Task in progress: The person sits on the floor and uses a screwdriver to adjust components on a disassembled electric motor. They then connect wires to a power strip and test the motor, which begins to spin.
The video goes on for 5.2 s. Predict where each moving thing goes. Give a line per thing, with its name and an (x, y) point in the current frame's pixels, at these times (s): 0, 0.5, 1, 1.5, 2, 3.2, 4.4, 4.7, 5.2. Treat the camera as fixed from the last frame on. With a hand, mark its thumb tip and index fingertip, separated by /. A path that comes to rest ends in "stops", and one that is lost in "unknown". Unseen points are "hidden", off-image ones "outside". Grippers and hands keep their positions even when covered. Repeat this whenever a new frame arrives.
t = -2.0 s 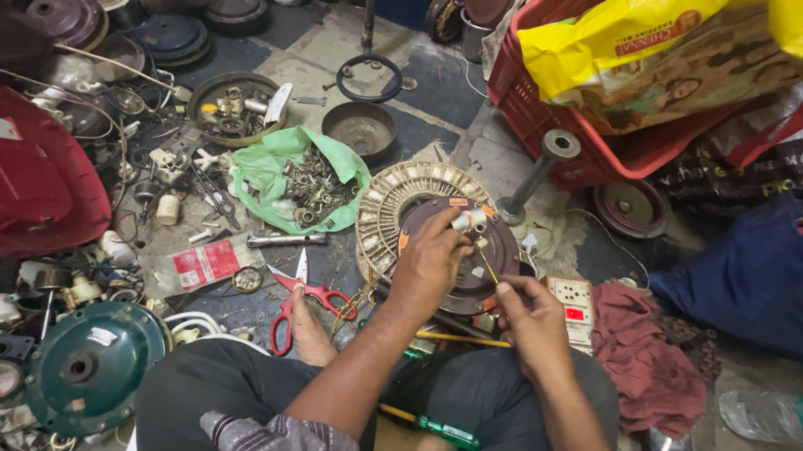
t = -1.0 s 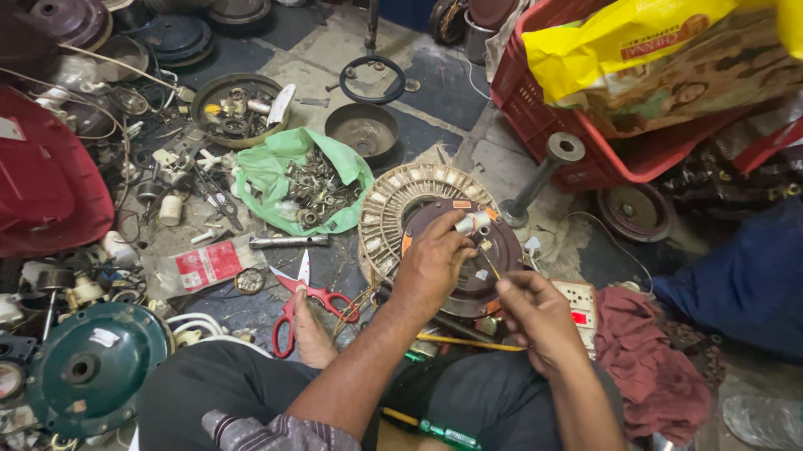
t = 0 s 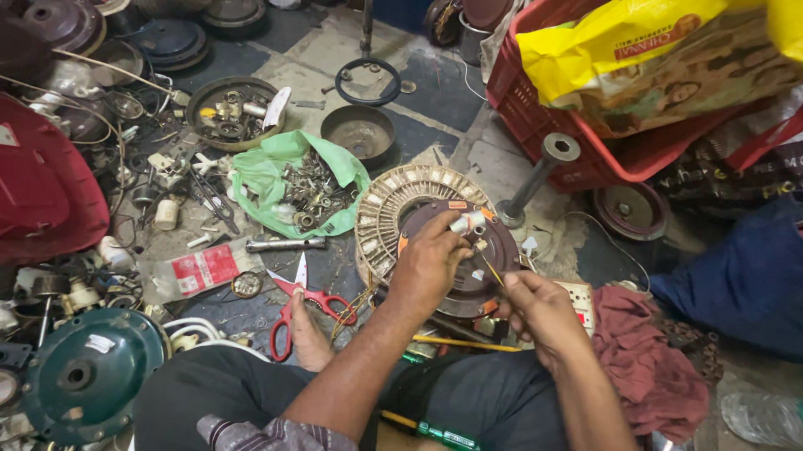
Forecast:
thin yellow tester screwdriver: (501, 282) (497, 278) (513, 281) (507, 286) (498, 277) (517, 283) (498, 293) (499, 290) (499, 285)
maroon round fan motor with capacitor: (460, 259) (460, 259) (460, 259) (460, 259) (460, 263) (462, 264) (478, 266) stops
left hand: (469, 254)/(464, 244) (469, 255)/(465, 247) (440, 254)/(436, 224) (463, 260)/(464, 268) (457, 265)/(456, 276) (454, 267)/(444, 261) (484, 239)/(480, 213) (484, 241)/(482, 221) (481, 236)/(477, 216)
right hand: (505, 280)/(499, 284) (507, 282)/(502, 286) (510, 289)/(498, 293) (490, 286)/(485, 281) (475, 272)/(473, 275) (511, 298)/(503, 278) (501, 298)/(496, 282) (501, 294)/(502, 278) (502, 284)/(500, 276)

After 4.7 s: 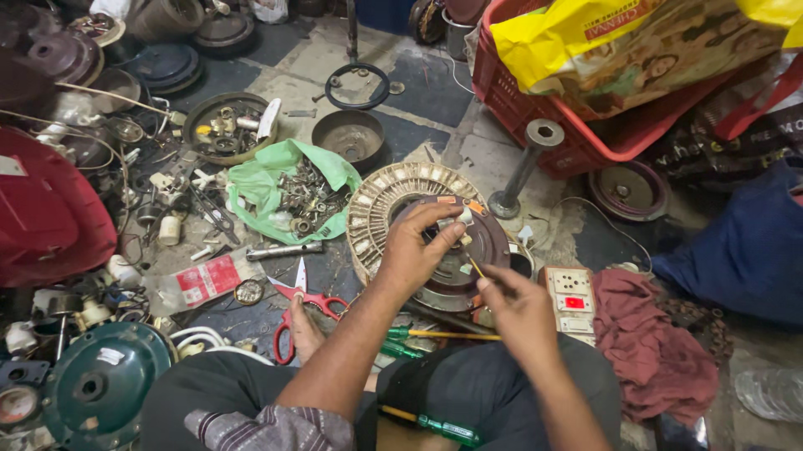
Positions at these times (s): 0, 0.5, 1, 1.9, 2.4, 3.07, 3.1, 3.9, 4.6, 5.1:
left hand: (461, 230)/(459, 210) (459, 226)/(455, 206) (461, 230)/(454, 207) (460, 229)/(454, 208) (459, 227)/(451, 207) (458, 228)/(450, 207) (459, 227)/(450, 207) (460, 230)/(450, 209) (426, 261)/(413, 245) (441, 251)/(440, 244)

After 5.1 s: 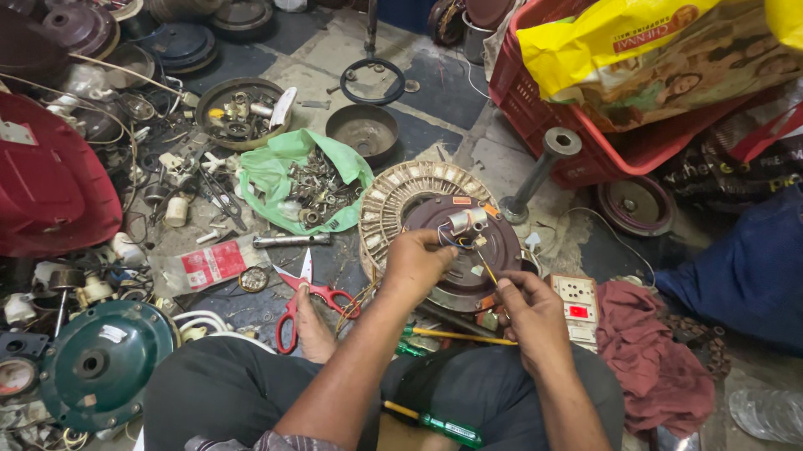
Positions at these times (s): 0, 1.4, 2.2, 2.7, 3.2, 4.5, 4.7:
thin yellow tester screwdriver: (496, 281) (494, 278) (496, 274) (495, 265) (497, 263) (496, 246) (493, 244)
right hand: (503, 283)/(496, 278) (502, 280)/(497, 277) (503, 278)/(498, 275) (499, 270)/(497, 268) (498, 262)/(494, 264) (497, 246)/(494, 251) (494, 248)/(493, 244)

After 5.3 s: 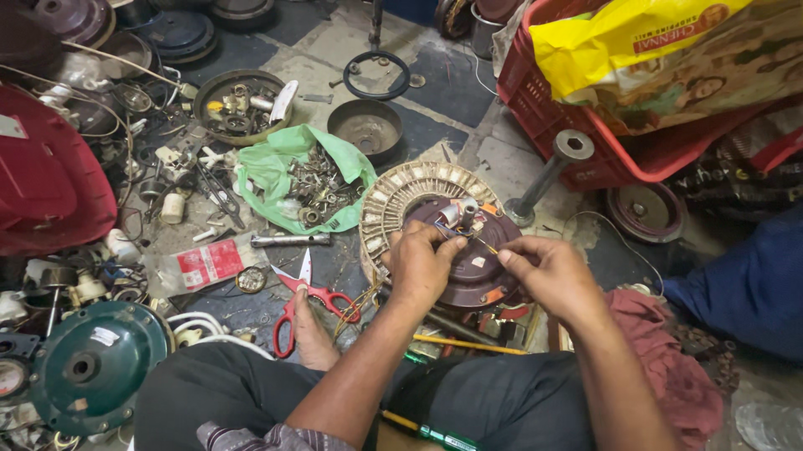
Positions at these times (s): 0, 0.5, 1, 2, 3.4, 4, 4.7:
thin yellow tester screwdriver: (499, 254) (507, 284) (536, 250) (508, 272) (517, 267) (516, 268) (525, 269)
left hand: (463, 244)/(448, 243) (461, 267)/(450, 260) (470, 247)/(470, 228) (468, 263)/(471, 247) (470, 262)/(476, 253) (462, 268)/(472, 250) (475, 258)/(472, 244)
right hand: (502, 258)/(497, 256) (510, 289)/(505, 278) (511, 247)/(510, 230) (487, 260)/(486, 259) (489, 258)/(492, 249) (489, 258)/(492, 249) (501, 270)/(502, 253)

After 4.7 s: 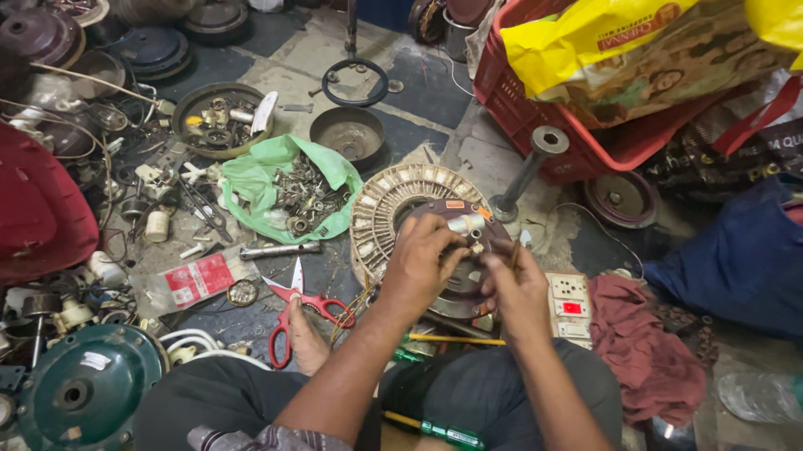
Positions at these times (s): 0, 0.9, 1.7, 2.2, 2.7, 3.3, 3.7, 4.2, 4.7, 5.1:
thin yellow tester screwdriver: (513, 261) (496, 292) (494, 285) (493, 284) (499, 278) (504, 269) (509, 264) stops
right hand: (491, 264)/(490, 248) (489, 298)/(496, 275) (498, 291)/(493, 278) (499, 291)/(495, 282) (495, 287)/(498, 274) (499, 278)/(501, 264) (518, 269)/(511, 260) (509, 274)/(505, 264) (515, 268)/(508, 265) (512, 269)/(509, 270)

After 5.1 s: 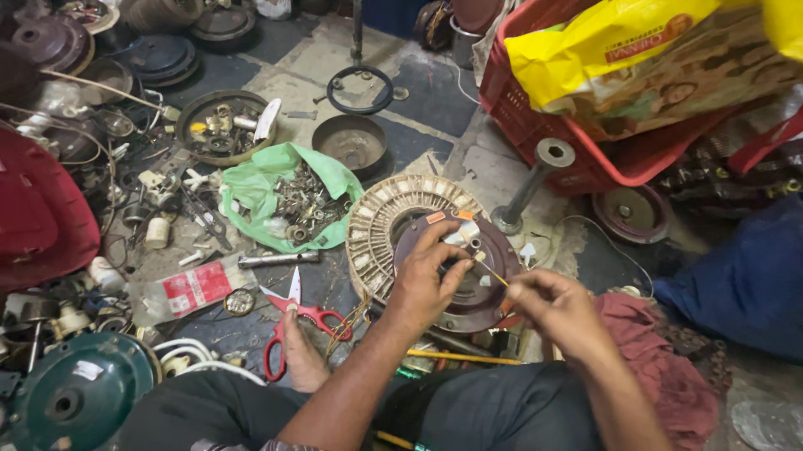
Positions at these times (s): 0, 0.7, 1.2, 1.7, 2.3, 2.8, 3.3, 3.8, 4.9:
thin yellow tester screwdriver: (506, 283) (504, 284) (505, 290) (507, 292) (511, 308) (512, 307) (516, 307) (534, 321) (548, 338)
maroon round fan motor with capacitor: (457, 272) (456, 272) (456, 273) (454, 271) (454, 273) (455, 273) (456, 273) (457, 279) (472, 289)
left hand: (468, 264)/(464, 256) (467, 265)/(462, 256) (467, 267)/(463, 258) (470, 263)/(461, 258) (471, 266)/(462, 260) (468, 265)/(461, 260) (470, 264)/(462, 260) (461, 284)/(462, 268) (438, 308)/(436, 269)
right hand: (510, 290)/(507, 290) (510, 289)/(505, 291) (511, 288)/(506, 299) (503, 297)/(505, 284) (509, 290)/(505, 299) (509, 291)/(500, 294) (511, 287)/(500, 292) (534, 299)/(519, 308) (555, 323)/(542, 311)

